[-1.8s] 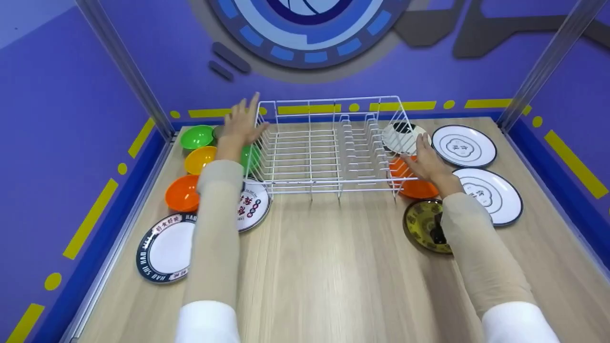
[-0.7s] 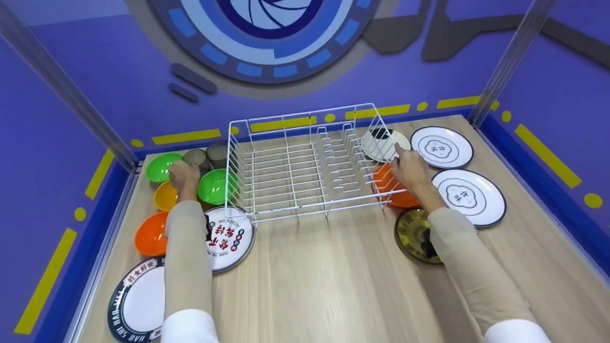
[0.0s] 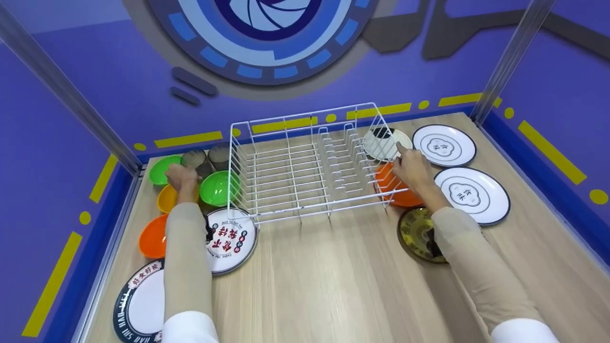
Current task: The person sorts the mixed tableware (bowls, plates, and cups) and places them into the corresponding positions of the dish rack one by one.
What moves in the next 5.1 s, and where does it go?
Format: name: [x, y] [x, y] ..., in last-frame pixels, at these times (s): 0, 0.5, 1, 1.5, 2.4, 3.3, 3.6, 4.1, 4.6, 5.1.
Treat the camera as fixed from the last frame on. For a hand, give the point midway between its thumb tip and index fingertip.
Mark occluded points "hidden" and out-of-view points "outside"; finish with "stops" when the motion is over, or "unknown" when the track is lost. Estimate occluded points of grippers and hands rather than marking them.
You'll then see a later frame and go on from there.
small gray translucent cup: [195, 163] [178, 151] [202, 152] [261, 149] [299, 160] [318, 136] [312, 142] [307, 141] [302, 141] [300, 141]
left hand: [190, 172] [169, 158] [189, 152] [248, 141] [293, 150] [236, 183] stops
right hand: [400, 154] [401, 154] [393, 146] [347, 150] [316, 157] [331, 131] [322, 135] [310, 137] [308, 139] [302, 142]

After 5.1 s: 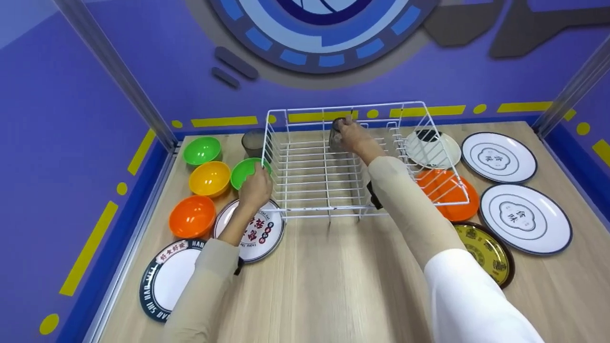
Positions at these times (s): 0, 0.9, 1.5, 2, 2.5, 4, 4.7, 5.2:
large gray translucent cup: [254, 144] [254, 144] [254, 144] [254, 144] [254, 144] [254, 144] [253, 142] [241, 123]
left hand: [269, 172] [269, 172] [269, 172] [268, 170] [268, 170] [243, 143] [248, 152] [232, 136]
right hand: [341, 136] [395, 138] [449, 163] [446, 156] stops

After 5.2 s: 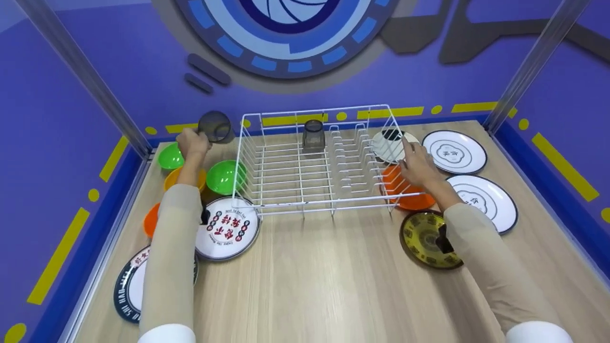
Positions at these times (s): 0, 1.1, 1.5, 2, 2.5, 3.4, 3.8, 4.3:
large gray translucent cup: [216, 128] [307, 144] [307, 150] [309, 143] [307, 132] [287, 137] stops
left hand: [208, 140] [294, 130] [296, 137] [292, 136] [249, 157] [244, 168] stops
right hand: [406, 151] [337, 147] [330, 150] [330, 143] [325, 125] [289, 135] stops

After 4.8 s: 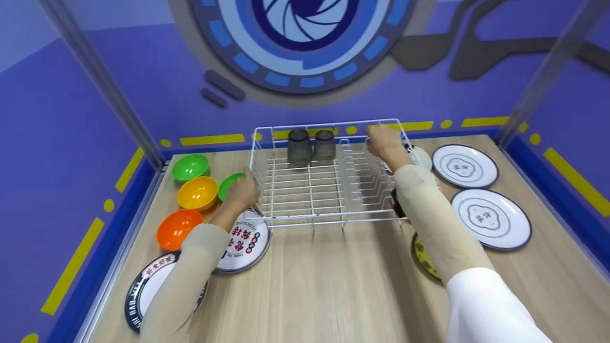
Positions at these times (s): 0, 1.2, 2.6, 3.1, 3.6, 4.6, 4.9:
green bowl: [191, 169] [191, 169] hidden [169, 123] [273, 139] [313, 156] [314, 156]

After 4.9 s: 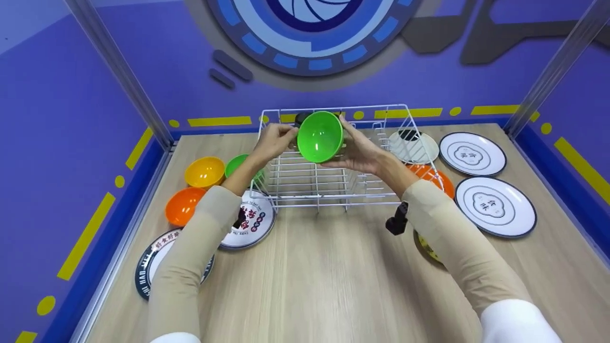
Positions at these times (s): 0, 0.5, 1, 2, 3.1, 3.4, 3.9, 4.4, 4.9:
green bowl: [320, 137] [336, 129] [325, 150] [321, 157] [327, 158] stops
yellow bowl: [205, 173] [205, 173] [205, 173] [205, 173] [205, 173] [205, 173] [195, 156] [241, 126] [300, 139]
left hand: [301, 138] [266, 153] [267, 156] [268, 156] [196, 177] [193, 186] [183, 171] [223, 128] [285, 125]
right hand: [338, 132] [343, 124] [329, 152] [328, 159] [426, 154] [427, 154] [427, 153] [403, 131] [341, 136]

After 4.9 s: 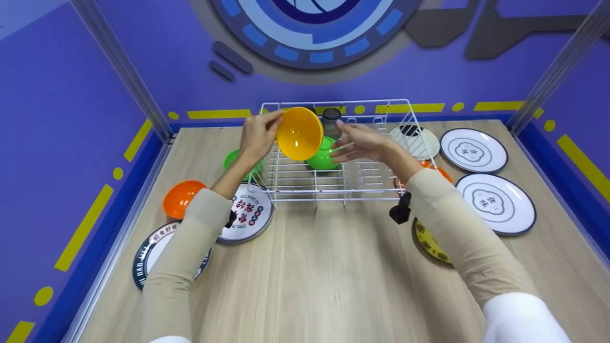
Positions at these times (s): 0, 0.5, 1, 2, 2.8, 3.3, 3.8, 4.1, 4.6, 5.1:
yellow bowl: [299, 133] [306, 148] [308, 140] [288, 166] [286, 159] [289, 154] stops
left hand: [285, 119] [297, 129] [267, 143] [261, 163] [261, 163] [261, 163] [261, 162] [256, 154] [232, 168] [227, 160]
right hand: [341, 130] [320, 136] [317, 130] [285, 168] [290, 160] [336, 142] [427, 155] [424, 154] [423, 154] [430, 146]

